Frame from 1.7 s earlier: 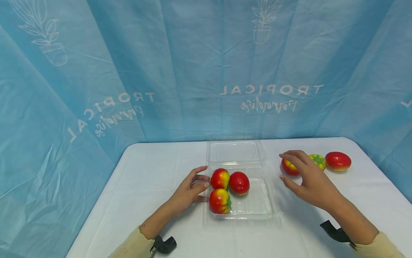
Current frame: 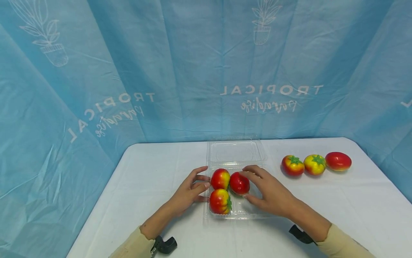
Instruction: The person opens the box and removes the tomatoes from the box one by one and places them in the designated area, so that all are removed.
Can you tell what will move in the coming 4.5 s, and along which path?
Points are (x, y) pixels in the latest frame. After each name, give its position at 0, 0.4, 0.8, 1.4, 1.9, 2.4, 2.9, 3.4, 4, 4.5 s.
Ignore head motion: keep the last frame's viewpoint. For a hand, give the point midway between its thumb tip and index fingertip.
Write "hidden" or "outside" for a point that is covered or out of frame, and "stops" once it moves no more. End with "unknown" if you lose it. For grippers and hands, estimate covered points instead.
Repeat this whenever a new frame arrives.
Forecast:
red tomato: (239, 183) (239, 183) (240, 183) (240, 183) (241, 183) (244, 183) (250, 182) (256, 181) (267, 178) (274, 177)
right hand: (238, 187) (233, 187) (231, 187) (231, 188) (234, 188) (237, 188) (242, 185) (249, 185) (259, 182) (266, 181)

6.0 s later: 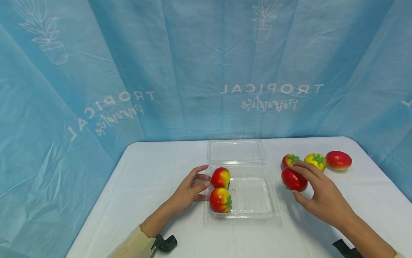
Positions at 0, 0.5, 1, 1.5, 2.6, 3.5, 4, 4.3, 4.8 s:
red tomato: (294, 179) (297, 182) (300, 184) (302, 184) (302, 185) stops
right hand: (285, 183) (288, 186) (290, 188) (292, 189) (292, 190) (291, 188) (279, 188) (267, 190) (248, 194)

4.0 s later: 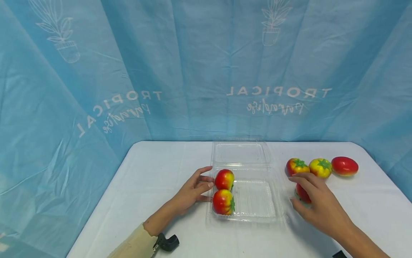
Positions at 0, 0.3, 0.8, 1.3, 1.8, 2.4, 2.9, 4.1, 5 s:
red and yellow tomato with green stem: (223, 202) (223, 202) (223, 202) (223, 202) (223, 202) (223, 202) (224, 202) (226, 202) (236, 202)
right hand: (284, 192) (271, 193) (251, 196) (236, 200) (226, 201) (219, 202) (216, 200) (216, 202) (225, 201)

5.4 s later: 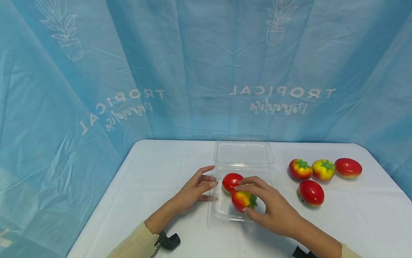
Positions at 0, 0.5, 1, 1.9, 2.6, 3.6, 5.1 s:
red and yellow tomato with green stem: (244, 200) (253, 199) (263, 200) (283, 196) (300, 194) (324, 193) (339, 189)
right hand: (233, 200) (244, 200) (253, 200) (272, 196) (288, 193) (313, 192) (330, 187)

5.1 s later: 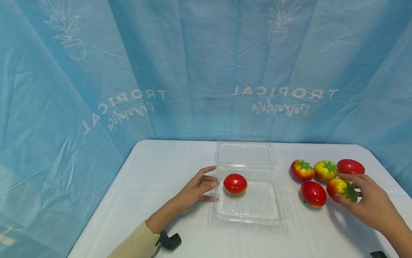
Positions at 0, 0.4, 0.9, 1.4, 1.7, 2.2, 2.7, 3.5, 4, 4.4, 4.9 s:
right hand: (332, 188) (332, 190) (330, 192) (330, 192) (330, 192) (330, 190) (323, 191) (294, 190) (278, 191) (267, 192) (257, 191)

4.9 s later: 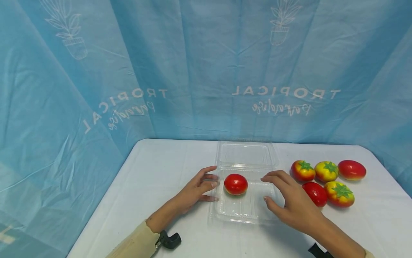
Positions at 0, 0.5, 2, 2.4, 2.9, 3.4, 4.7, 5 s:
red tomato with yellow patch: (236, 184) (236, 184) (235, 184) (236, 184) (236, 185) (238, 188) (258, 191) (265, 191)
right hand: (257, 191) (247, 191) (228, 189) (228, 188) (229, 188) (231, 193) (251, 196) (257, 196)

